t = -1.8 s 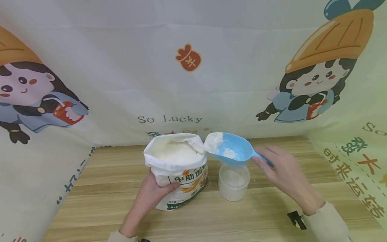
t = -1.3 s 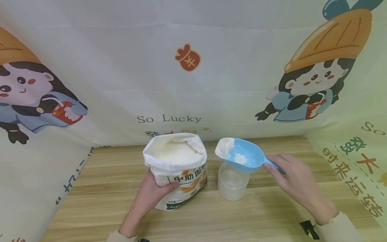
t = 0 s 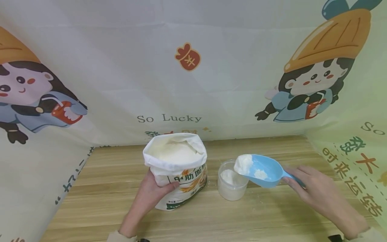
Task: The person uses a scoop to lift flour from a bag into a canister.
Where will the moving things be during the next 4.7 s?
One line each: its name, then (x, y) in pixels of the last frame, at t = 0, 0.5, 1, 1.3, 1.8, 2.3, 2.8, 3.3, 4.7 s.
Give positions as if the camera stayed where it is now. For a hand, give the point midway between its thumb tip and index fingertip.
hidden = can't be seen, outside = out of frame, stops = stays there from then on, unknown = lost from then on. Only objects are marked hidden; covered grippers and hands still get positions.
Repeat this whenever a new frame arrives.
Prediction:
blue plastic scoop: (264, 170) (265, 174) (265, 174) (265, 174) (263, 173) (262, 171) (261, 170) (260, 169) (251, 166)
right hand: (271, 171) (271, 173) (271, 172) (271, 171) (270, 169) (268, 167) (265, 165) (264, 165) (255, 162)

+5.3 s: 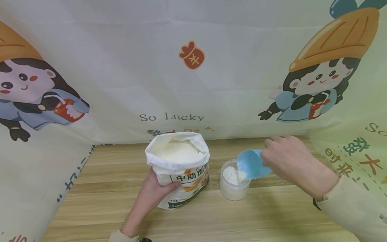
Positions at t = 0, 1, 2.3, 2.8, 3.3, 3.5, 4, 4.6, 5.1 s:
blue plastic scoop: (252, 164) (252, 165) (215, 146) (201, 147) (198, 151) (198, 153) (195, 156) (191, 157) (187, 157)
right hand: (260, 159) (262, 163) (230, 148) (220, 148) (215, 149) (213, 150) (213, 154) (205, 154) (202, 154)

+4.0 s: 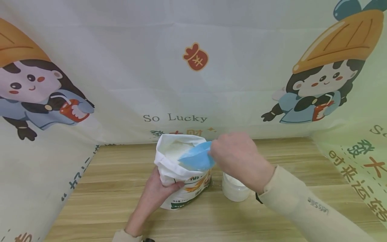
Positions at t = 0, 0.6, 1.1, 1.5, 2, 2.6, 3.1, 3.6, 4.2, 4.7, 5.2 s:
blue plastic scoop: (198, 157) (194, 158) (190, 158) (186, 158) (183, 155) (183, 153) (185, 151) (190, 148) (196, 145) (203, 143) (214, 144)
right hand: (216, 155) (208, 155) (205, 155) (200, 155) (198, 154) (196, 154) (198, 154) (203, 153) (211, 151) (218, 150) (229, 152)

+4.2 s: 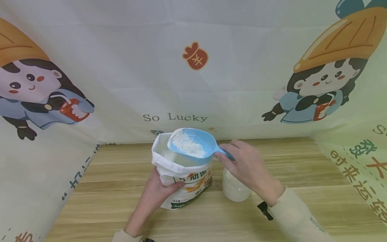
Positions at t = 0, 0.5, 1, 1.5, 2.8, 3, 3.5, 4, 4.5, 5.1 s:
blue plastic scoop: (196, 145) (203, 143) (214, 144) (227, 151) (258, 170) (259, 172) (262, 172) (265, 172) (264, 171) (261, 168)
right hand: (211, 151) (218, 150) (229, 152) (241, 158) (266, 171) (268, 172) (272, 170) (273, 169) (271, 168) (267, 165)

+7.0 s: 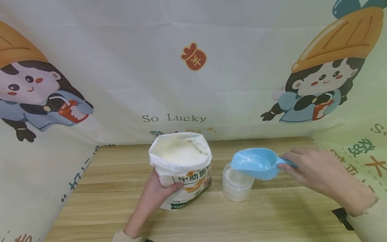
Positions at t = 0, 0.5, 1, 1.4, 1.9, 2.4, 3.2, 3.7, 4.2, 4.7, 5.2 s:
blue plastic scoop: (256, 163) (248, 149) (236, 137) (220, 135) (202, 145) (197, 148) (191, 152) (185, 150) stops
right hand: (270, 162) (264, 151) (254, 138) (237, 133) (218, 139) (213, 139) (202, 148) (197, 151) stops

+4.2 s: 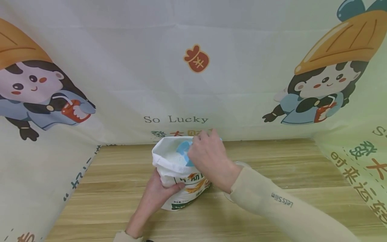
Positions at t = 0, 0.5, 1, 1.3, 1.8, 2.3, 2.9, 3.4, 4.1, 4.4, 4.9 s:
blue plastic scoop: (184, 151) (185, 153) (186, 152) (184, 152) (183, 151) (189, 151) (195, 148) (199, 145) (208, 143) (217, 143) (230, 143)
right hand: (197, 153) (195, 152) (196, 152) (195, 149) (196, 150) (203, 151) (210, 148) (216, 147) (224, 146) (232, 146) (244, 147)

